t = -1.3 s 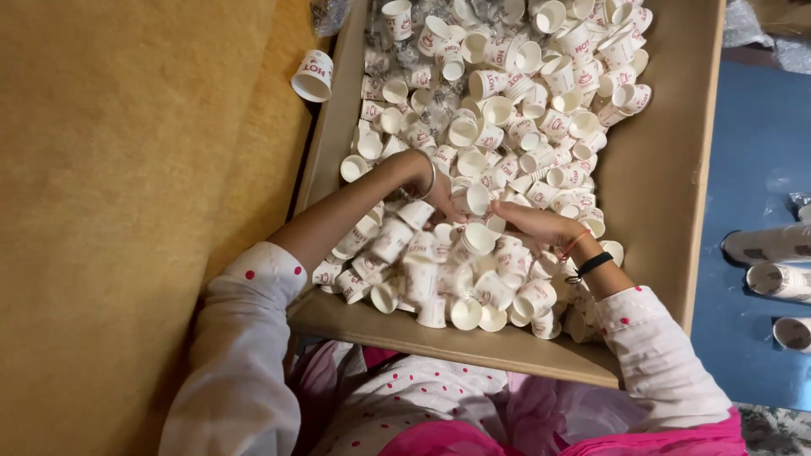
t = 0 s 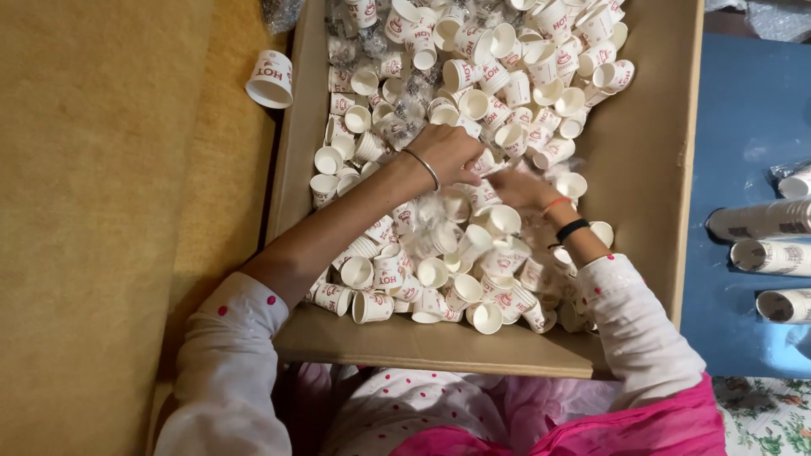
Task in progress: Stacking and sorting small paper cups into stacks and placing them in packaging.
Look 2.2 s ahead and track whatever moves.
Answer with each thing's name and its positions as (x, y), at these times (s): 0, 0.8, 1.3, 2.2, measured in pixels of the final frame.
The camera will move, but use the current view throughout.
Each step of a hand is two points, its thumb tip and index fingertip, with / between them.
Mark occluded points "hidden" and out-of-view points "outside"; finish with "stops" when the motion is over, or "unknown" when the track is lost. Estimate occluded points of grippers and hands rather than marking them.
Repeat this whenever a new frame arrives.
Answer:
stack of small white paper cups: (482, 163) (503, 185) (481, 178) (498, 124)
left hand: (472, 182)/(464, 164) (513, 219)/(534, 168) (500, 199)/(491, 178) (513, 137)/(504, 108)
right hand: (481, 202)/(480, 188) (508, 169)/(493, 152) (469, 218)/(465, 213) (530, 133)/(514, 145)

